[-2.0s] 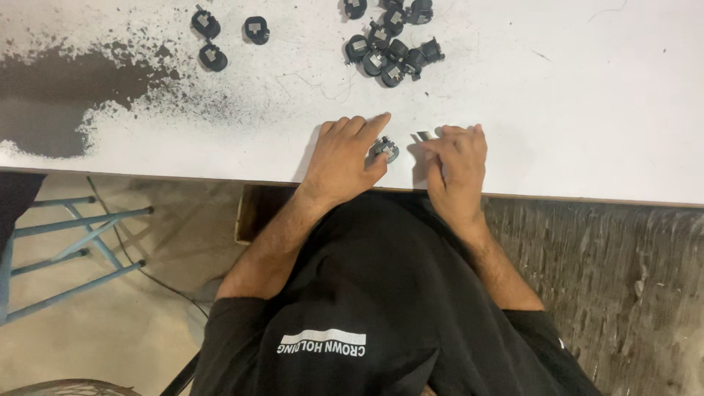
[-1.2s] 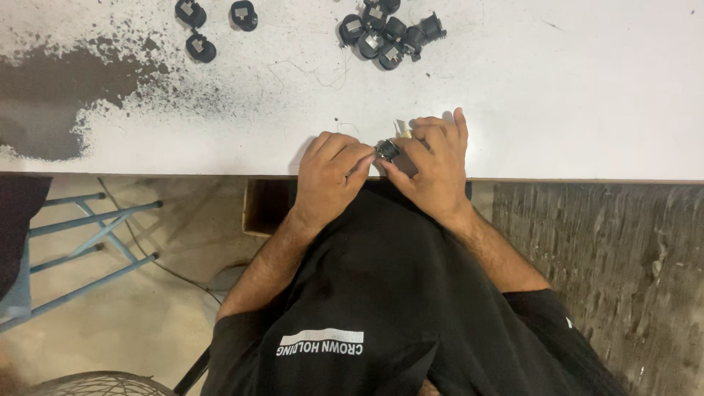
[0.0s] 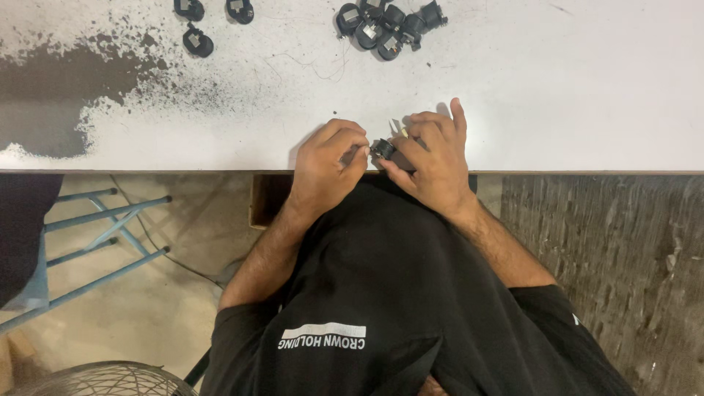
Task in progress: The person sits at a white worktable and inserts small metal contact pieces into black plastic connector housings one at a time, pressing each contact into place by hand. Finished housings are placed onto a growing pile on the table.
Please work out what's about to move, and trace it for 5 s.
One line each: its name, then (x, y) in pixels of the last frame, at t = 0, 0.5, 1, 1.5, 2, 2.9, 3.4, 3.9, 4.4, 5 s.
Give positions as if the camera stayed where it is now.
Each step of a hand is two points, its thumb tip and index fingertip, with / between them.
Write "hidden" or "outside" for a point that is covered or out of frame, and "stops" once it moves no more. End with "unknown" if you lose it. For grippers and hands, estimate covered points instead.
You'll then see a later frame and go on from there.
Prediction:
small metal blade with taped grip: (399, 130) (400, 122) (394, 170) (396, 170) (399, 170) (637, 68) (593, 75) (459, 93) (452, 95) (437, 100)
black plastic connector housing: (388, 47) (388, 47) (388, 47) (388, 47) (388, 47) (388, 47) (388, 47) (382, 41) (376, 104) (386, 140)
left hand: (365, 148)/(362, 145) (363, 154)/(354, 154) (367, 159)/(358, 159) (368, 160)/(361, 160) (367, 159)/(364, 152) (318, 143)/(321, 138) (290, 121)/(279, 103) (375, 73)/(392, 44) (348, 116)/(385, 73) (397, 153)/(384, 128)
right hand: (383, 164)/(394, 144) (383, 165)/(390, 138) (387, 166)/(390, 157) (387, 166)/(388, 159) (390, 159)/(387, 152) (630, 79)/(650, 64) (583, 83)/(595, 68) (476, 107)/(465, 99) (470, 109)/(458, 103) (449, 121)/(438, 111)

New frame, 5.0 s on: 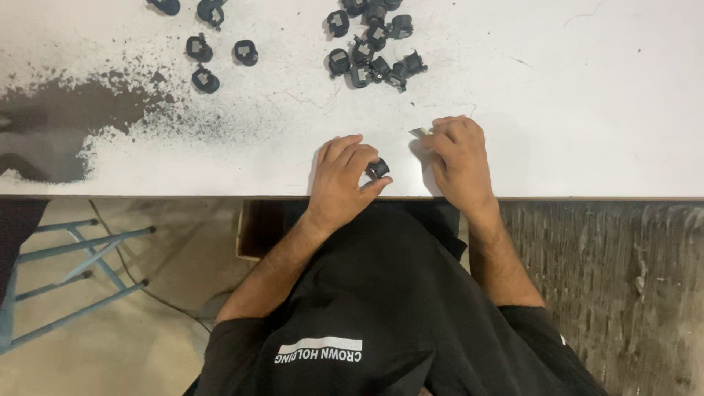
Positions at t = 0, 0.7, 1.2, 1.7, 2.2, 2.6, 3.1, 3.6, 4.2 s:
small metal blade with taped grip: (421, 133) (387, 150) (391, 150) (389, 181) (388, 187) (389, 187) (384, 195) (384, 192) (402, 156)
left hand: (387, 179)/(375, 156) (379, 174)/(374, 167) (355, 187)/(348, 182) (367, 181)/(362, 172) (367, 180)/(364, 175) (371, 177)/(370, 173) (363, 178)/(360, 173) (361, 178)/(360, 171) (347, 174)/(340, 166)
right hand: (432, 152)/(422, 142) (379, 182)/(383, 159) (376, 180)/(387, 159) (389, 187)/(394, 179) (385, 188)/(386, 182) (385, 188)/(386, 183) (382, 192)/(384, 189) (379, 186)/(378, 185) (398, 177)/(391, 168)

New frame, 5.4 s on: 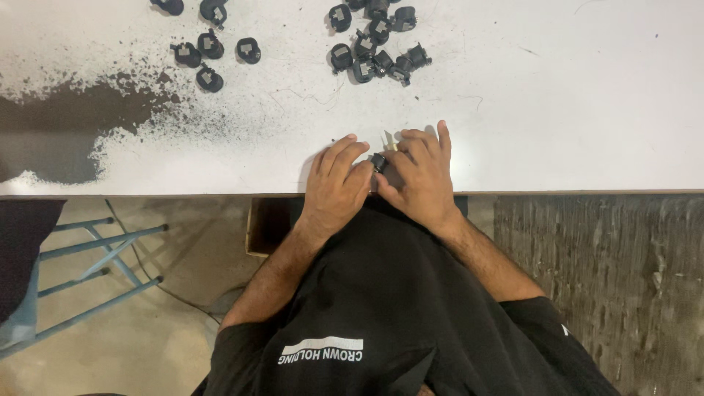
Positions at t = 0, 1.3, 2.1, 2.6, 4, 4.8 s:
small metal blade with taped grip: (391, 142) (391, 186) (392, 188) (384, 169) (397, 135) (393, 166)
black plastic connector housing: (378, 163) (382, 164) (384, 164) (414, 141) (461, 100) (461, 100)
black plastic connector housing: (362, 70) (362, 70) (362, 70) (362, 70) (379, 151) (382, 159)
left hand: (367, 168)/(367, 163) (371, 175)/(363, 171) (371, 175)/(363, 173) (335, 148)/(328, 136) (364, 175)/(373, 155) (370, 173)/(367, 163)
right hand: (379, 179)/(385, 156) (385, 183)/(387, 176) (385, 180)/(383, 176) (394, 179)/(388, 175) (387, 167)/(387, 146) (388, 176)/(391, 165)

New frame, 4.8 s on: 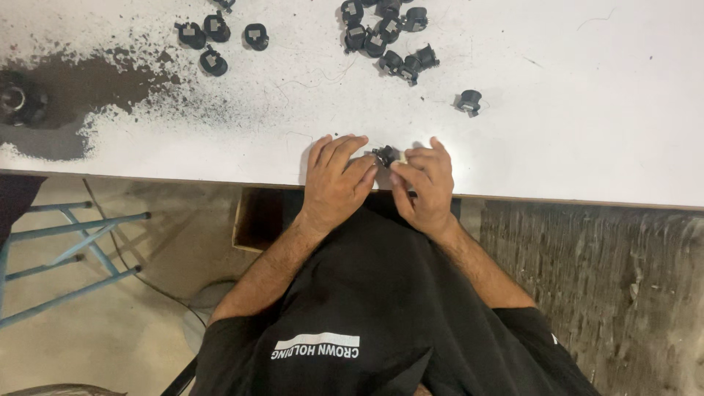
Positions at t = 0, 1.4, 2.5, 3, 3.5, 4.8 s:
small metal blade with taped grip: (397, 164) (397, 181) (394, 183) (402, 162) (396, 137) (399, 141)
left hand: (374, 169)/(372, 159) (374, 168)/(372, 162) (369, 169)/(371, 160) (363, 166)/(359, 164) (372, 150)/(365, 150) (371, 164)/(371, 161)
right hand: (391, 173)/(395, 162) (392, 177)/(393, 171) (389, 179)/(388, 175) (407, 171)/(404, 169) (384, 168)/(393, 145) (384, 170)/(396, 151)

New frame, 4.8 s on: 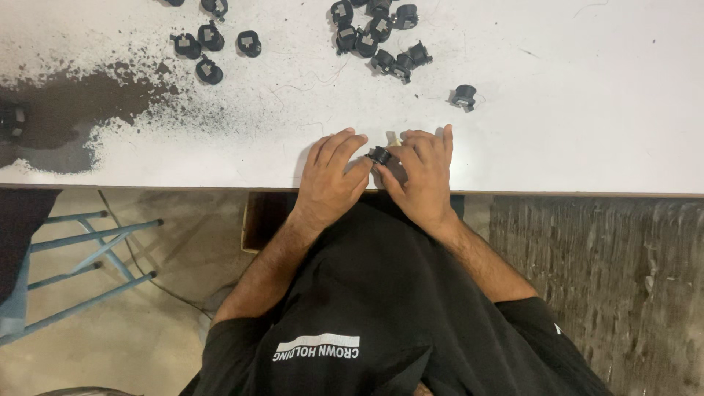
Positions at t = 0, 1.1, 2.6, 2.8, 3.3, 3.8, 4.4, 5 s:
small metal blade with taped grip: (393, 140) (391, 175) (388, 143) (465, 105) (458, 112) (395, 139) (401, 145) (407, 142)
black plastic connector housing: (463, 97) (463, 97) (463, 97) (507, 68) (603, 17) stops
black plastic connector housing: (378, 155) (379, 153) (416, 117) (506, 86) (612, 61) stops
black plastic connector housing: (383, 62) (383, 62) (383, 62) (383, 62) (380, 107) (377, 157) (379, 159) (386, 155)
left hand: (366, 165)/(364, 162) (367, 164)/(359, 164) (302, 142)/(290, 127) (346, 131)/(347, 109) (376, 122)/(378, 100) (377, 168)/(372, 143) (387, 164)/(385, 156) (364, 185)/(351, 183)
right hand: (380, 169)/(390, 150) (385, 176)/(387, 165) (395, 149)/(389, 140) (463, 115)/(466, 103) (461, 133)/(453, 124) (386, 171)/(393, 148) (388, 175)/(394, 156) (390, 170)/(403, 155)

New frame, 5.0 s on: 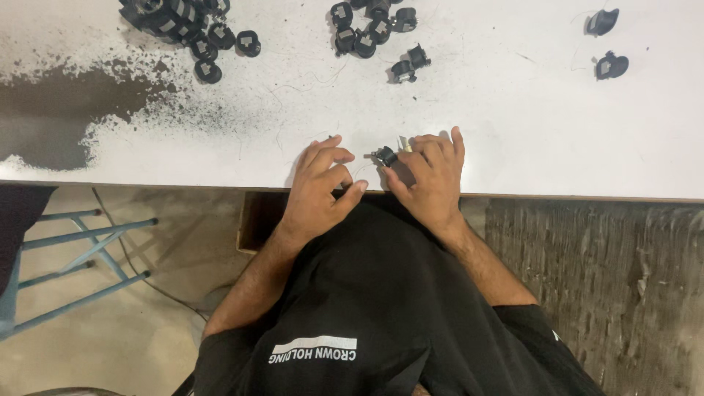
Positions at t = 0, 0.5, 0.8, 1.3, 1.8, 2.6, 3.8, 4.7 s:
small metal blade with taped grip: (405, 144) (407, 146) (404, 142) (397, 178) (396, 181) (396, 182) (394, 185) (400, 137)
left hand: (361, 186)/(349, 184) (377, 163)/(376, 158) (372, 166)/(370, 162) (370, 172)/(369, 164) (376, 170)/(375, 169) (374, 171)/(372, 170) (367, 172)/(366, 168) (364, 164)/(361, 153)
right hand: (388, 172)/(401, 157) (388, 173)/(404, 158) (388, 171)/(402, 156) (391, 179)/(393, 168) (389, 179)/(391, 170) (390, 179)/(391, 170) (388, 179)/(388, 175) (384, 169)/(394, 147)

